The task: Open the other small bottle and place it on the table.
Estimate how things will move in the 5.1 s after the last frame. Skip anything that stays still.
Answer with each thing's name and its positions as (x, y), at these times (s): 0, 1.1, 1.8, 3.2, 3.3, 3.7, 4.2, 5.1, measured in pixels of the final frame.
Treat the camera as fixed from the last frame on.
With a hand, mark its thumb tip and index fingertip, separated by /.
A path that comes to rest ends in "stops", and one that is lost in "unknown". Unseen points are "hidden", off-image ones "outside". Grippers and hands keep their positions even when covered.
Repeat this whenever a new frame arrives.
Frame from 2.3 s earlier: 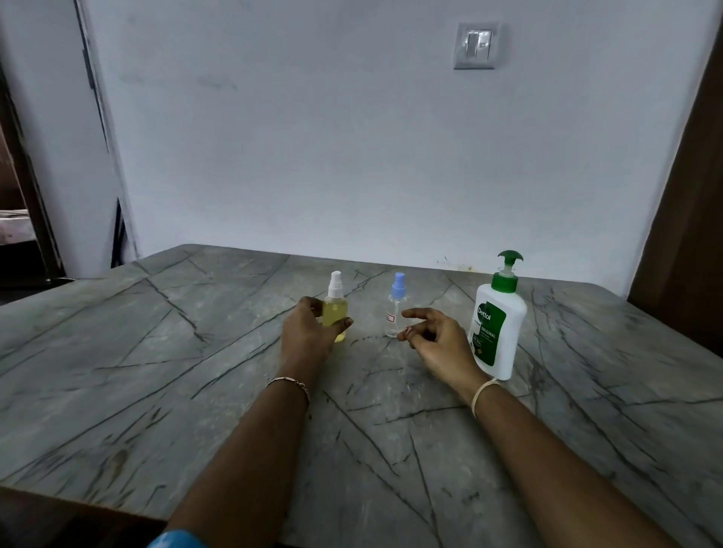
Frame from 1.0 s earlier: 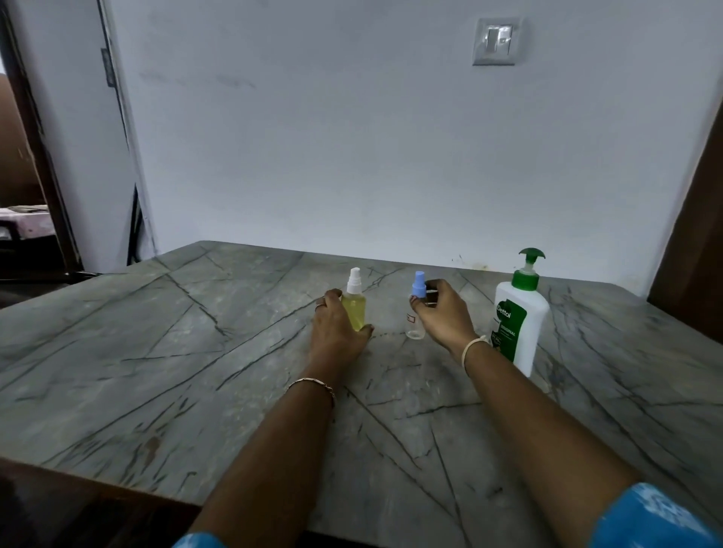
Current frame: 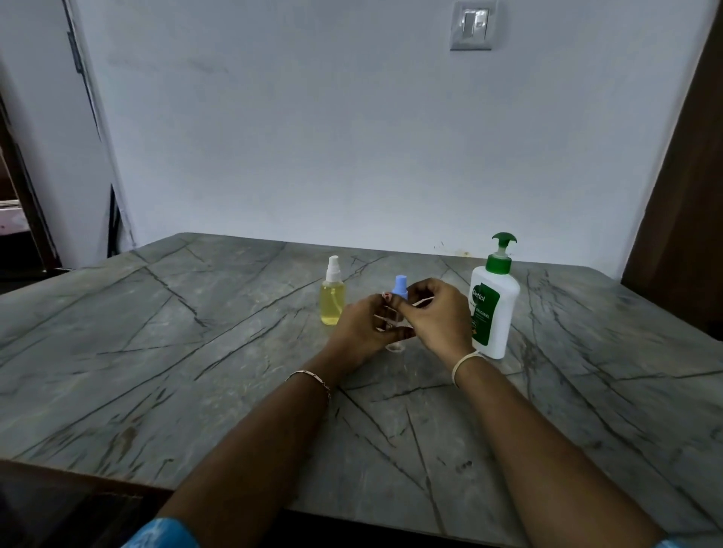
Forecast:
small clear plastic bottle: (395, 330) (397, 328) (397, 328) (398, 325) (396, 324) (374, 321) (300, 299) (275, 290)
blue spray nozzle cap with tube: (400, 287) (400, 290) (402, 291) (432, 253) (446, 246) (453, 269) (394, 312) (350, 322)
left hand: (414, 332)/(398, 303) (408, 336)/(406, 317) (411, 334)/(407, 319) (417, 335)/(406, 317) (412, 335)/(402, 317) (389, 339)/(375, 309) (318, 306)/(295, 293) (290, 293)/(272, 289)
right hand: (387, 293)/(405, 294) (390, 298)/(391, 282) (385, 297)/(388, 288) (427, 260)/(437, 232) (440, 251)/(453, 221) (443, 261)/(456, 255) (384, 320)/(385, 306) (342, 323)/(355, 319)

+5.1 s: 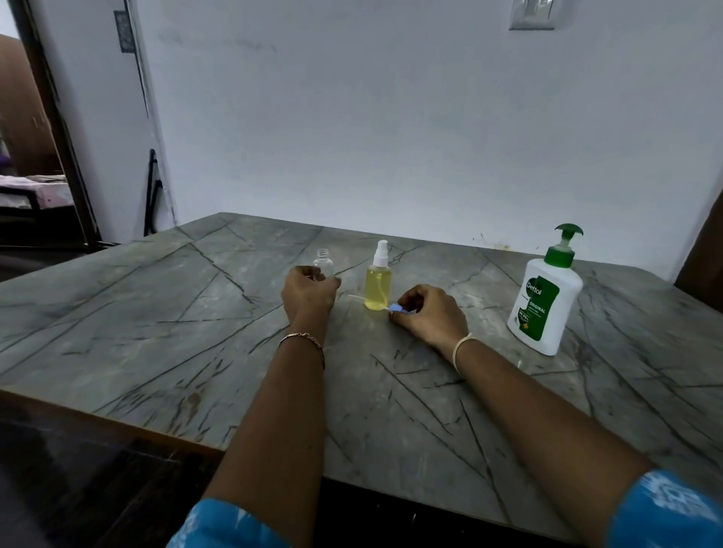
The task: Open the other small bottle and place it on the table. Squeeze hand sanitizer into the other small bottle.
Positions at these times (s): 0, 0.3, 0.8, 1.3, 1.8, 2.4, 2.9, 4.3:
small clear plastic bottle: (323, 272) (322, 272) (338, 255) (379, 259) (465, 309) (483, 318) stops
white and green sanitizer pump bottle: (544, 301) (544, 301) (544, 301) (544, 301) (544, 301) (544, 301) (546, 301) (550, 325)
left hand: (338, 276)/(319, 271) (337, 275)/(317, 270) (359, 260)/(339, 256) (401, 270)/(380, 262) (480, 327)/(466, 303) (500, 329)/(483, 305) stops
right hand: (389, 310)/(401, 306) (388, 312)/(405, 306) (389, 322)/(405, 301) (428, 323)/(443, 302) (539, 272)/(537, 286) (539, 285)/(591, 250) (523, 280)/(545, 262) (520, 329)/(505, 256)

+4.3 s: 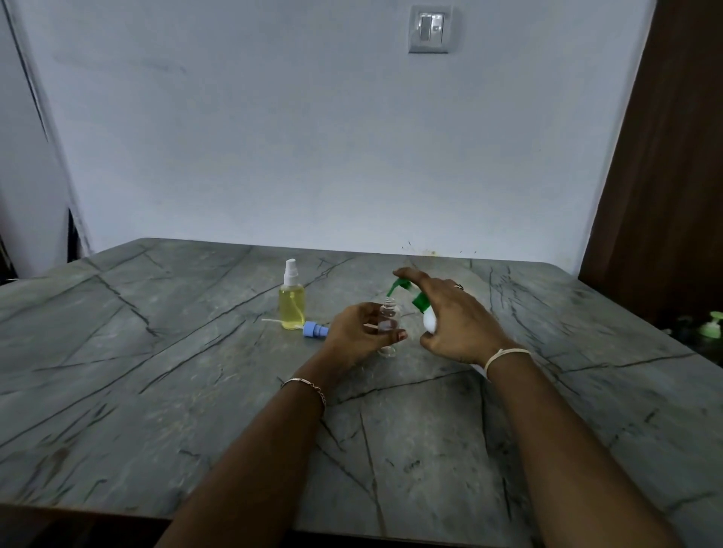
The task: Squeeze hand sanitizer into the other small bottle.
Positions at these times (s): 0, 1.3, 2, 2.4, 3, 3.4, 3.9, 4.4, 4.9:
white and green sanitizer pump bottle: (443, 328) (471, 321) stops
left hand: (407, 336)/(391, 313) (405, 324)/(395, 312) (400, 312)/(391, 303) stops

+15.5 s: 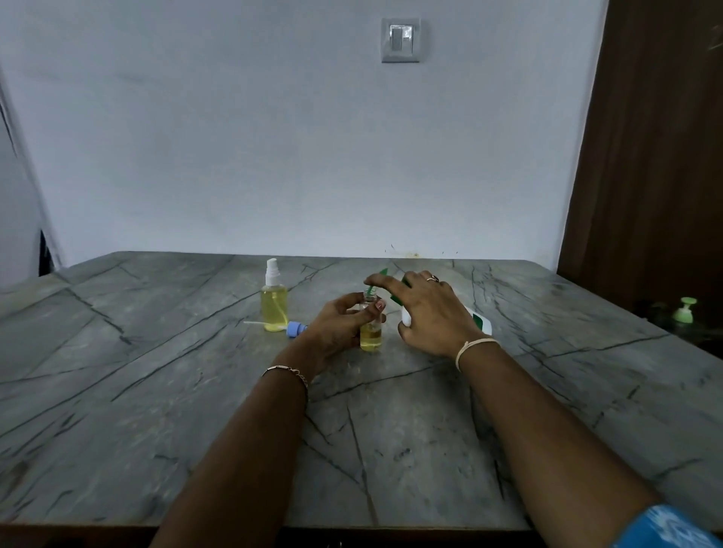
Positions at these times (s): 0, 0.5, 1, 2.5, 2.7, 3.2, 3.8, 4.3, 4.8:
left hand: (384, 304)/(380, 300) (383, 305)/(380, 301) (384, 307)/(383, 303) (392, 348)/(381, 308) (390, 347)/(378, 308) (389, 342)/(378, 306) (392, 346)/(375, 306) (395, 344)/(378, 307) (394, 340)/(374, 307)

